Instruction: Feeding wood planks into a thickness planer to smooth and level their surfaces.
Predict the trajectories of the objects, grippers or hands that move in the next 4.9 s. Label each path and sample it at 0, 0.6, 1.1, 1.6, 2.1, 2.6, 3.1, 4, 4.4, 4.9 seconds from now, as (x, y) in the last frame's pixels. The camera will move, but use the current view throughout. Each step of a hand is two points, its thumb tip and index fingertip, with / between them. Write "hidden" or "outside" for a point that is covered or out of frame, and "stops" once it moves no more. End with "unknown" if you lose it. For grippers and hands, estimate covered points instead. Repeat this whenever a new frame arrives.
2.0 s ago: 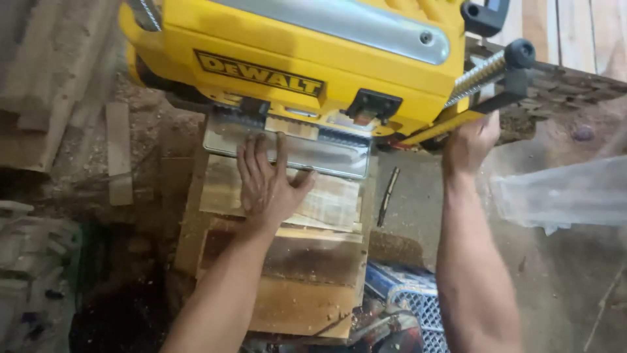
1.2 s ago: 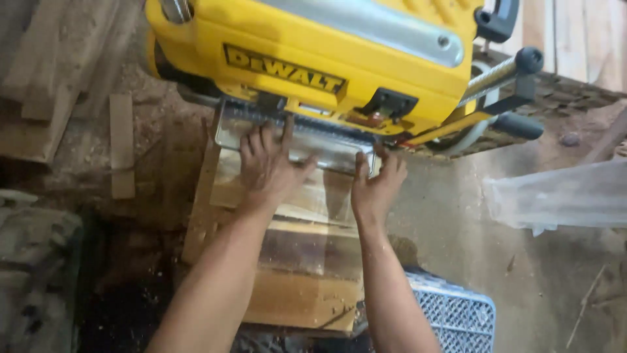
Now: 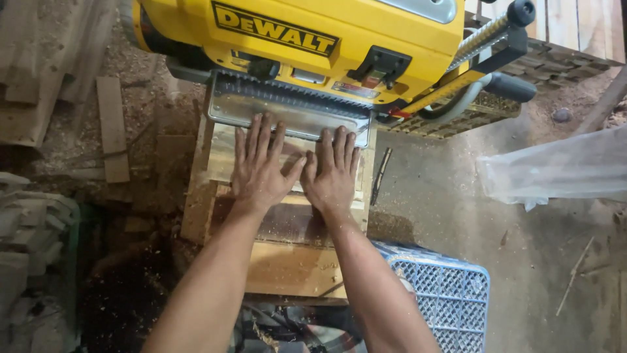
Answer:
planer height handwheel: (453, 96) (453, 96) (453, 96) (453, 96) (453, 96) (453, 96) (471, 88) (460, 93) (469, 90) (459, 89)
left hand: (306, 158)/(282, 122) (305, 158)/(276, 117) (305, 158)/(277, 118) (305, 158)/(278, 118) (302, 157)/(275, 117) (324, 159)/(292, 123) (339, 175)/(335, 136) (335, 176)/(330, 136) stops
right hand: (307, 155)/(326, 129) (308, 156)/(329, 129) (307, 155)/(328, 129) (307, 154)/(329, 128) (307, 155)/(333, 127) (362, 149)/(374, 132) (474, 101)/(443, 104) (462, 122)/(445, 100) (482, 101)/(452, 96) (497, 65)/(462, 95)

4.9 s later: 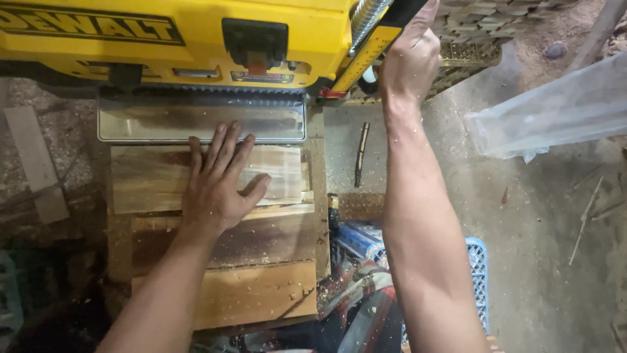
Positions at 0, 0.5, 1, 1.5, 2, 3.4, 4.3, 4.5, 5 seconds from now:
planer height handwheel: (390, 51) (388, 54) (382, 64) stops
two-tone wood plank: hidden hidden hidden hidden outside outside (218, 252) (201, 270) (191, 288)
left hand: (267, 181)/(252, 137) (266, 179)/(251, 134) (117, 238)/(89, 207) (175, 244)/(123, 210) (413, 341)/(399, 294) outside (198, 338)/(183, 292) outside/(160, 300) outside/(145, 298)
right hand: (431, 10)/(400, 57) (431, 20)/outside (147, 150)/(171, 122) (280, 191)/(301, 162) outside/(437, 334) outside (255, 314)/(266, 272) (249, 338)/(253, 286) outside/(244, 307)

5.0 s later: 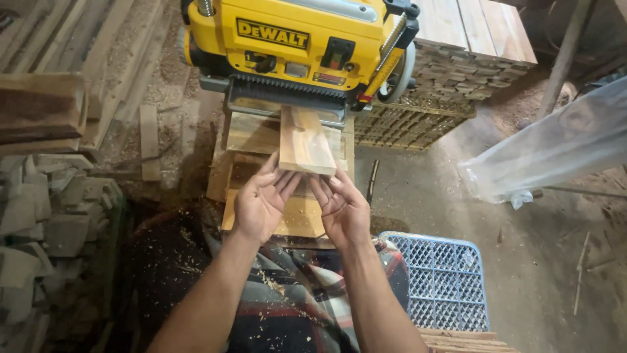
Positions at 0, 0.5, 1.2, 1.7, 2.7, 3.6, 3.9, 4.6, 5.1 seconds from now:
two-tone wood plank: (306, 140) (296, 163) (297, 158) (293, 152) (296, 111) (298, 89) (298, 89) (298, 89) hidden
left hand: (274, 174)/(278, 148) (286, 215)/(270, 198) (291, 192)/(291, 184) (291, 215)/(272, 178) (294, 152)/(276, 127) (294, 137)/(278, 109) (295, 135)/(274, 110) (298, 130)/(276, 107) (297, 130)/(275, 106)
right hand: (333, 182)/(328, 157) (304, 212)/(309, 202) (294, 220)/(294, 200) (293, 215)/(308, 192) (298, 155)/(309, 138) (295, 131)/(321, 114) stops

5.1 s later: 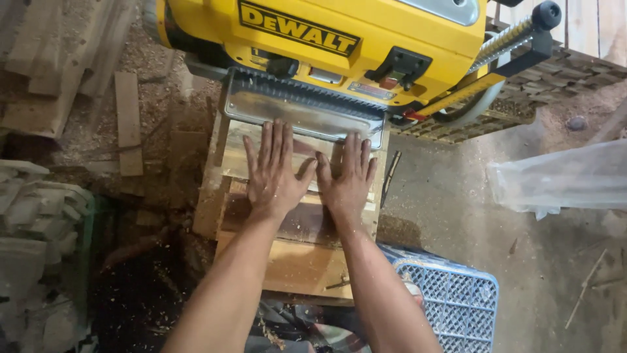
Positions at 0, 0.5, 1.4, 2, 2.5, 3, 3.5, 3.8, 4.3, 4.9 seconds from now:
left hand: (316, 159)/(289, 123) (317, 160)/(289, 123) (316, 160)/(289, 122) (317, 158)/(290, 123) (317, 158)/(290, 122) (316, 158)/(289, 121) (231, 160)/(196, 125) (208, 150)/(162, 116) (348, 226)/(353, 186) (251, 173)/(234, 144)
right hand: (319, 156)/(349, 133) (319, 154)/(348, 132) (320, 155)/(349, 132) (318, 153)/(344, 133) (318, 155)/(344, 133) (320, 155)/(344, 134) (272, 121)/(305, 102) (179, 152)/(178, 109) (395, 198)/(417, 186) (369, 193)/(384, 172)

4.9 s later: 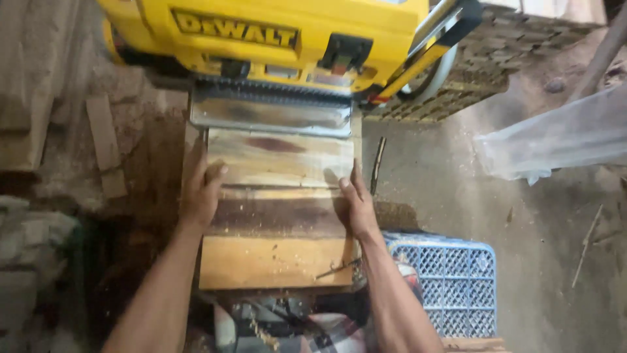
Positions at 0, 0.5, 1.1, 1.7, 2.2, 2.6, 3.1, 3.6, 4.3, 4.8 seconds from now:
light tan wood plank: hidden hidden hidden outside outside outside outside outside outside (338, 257)
pale board with a dark red knot: (280, 160) (281, 156) (269, 143) stops
left hand: (224, 176)/(204, 151) (252, 166)/(223, 137) (302, 211)/(273, 172) (335, 229)/(317, 209) outside outside outside outside outside/(475, 338) (302, 291)/(291, 256)
right hand: (342, 180)/(356, 158) (285, 172)/(319, 154) (365, 228)/(379, 211) (410, 288)/(429, 264) outside outside outside outside outside (342, 300)/(351, 259)

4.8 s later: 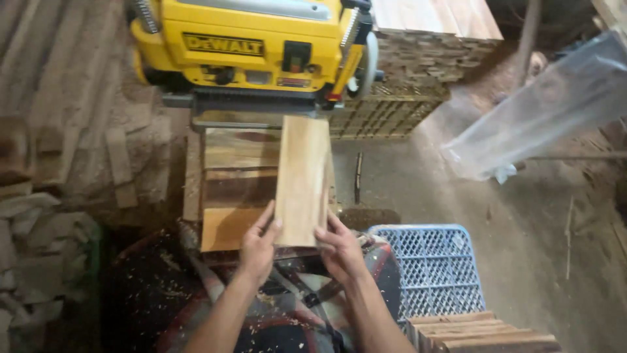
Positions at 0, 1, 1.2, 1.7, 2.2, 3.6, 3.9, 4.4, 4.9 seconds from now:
light tan wood plank: (302, 181) (263, 163) (258, 165) (260, 154) (257, 145) (155, 178) outside outside outside
left hand: (280, 222)/(271, 201) (263, 185)/(276, 186) (249, 188)/(259, 192) (267, 220)/(241, 184) (265, 208)/(238, 175) (178, 227)/(188, 195) outside outside outside
right hand: (315, 233)/(322, 209) (247, 232)/(246, 203) (270, 228)/(271, 202) (278, 215)/(283, 191) (273, 206)/(278, 185) (193, 240)/(208, 200) (25, 238)/(49, 196) outside outside

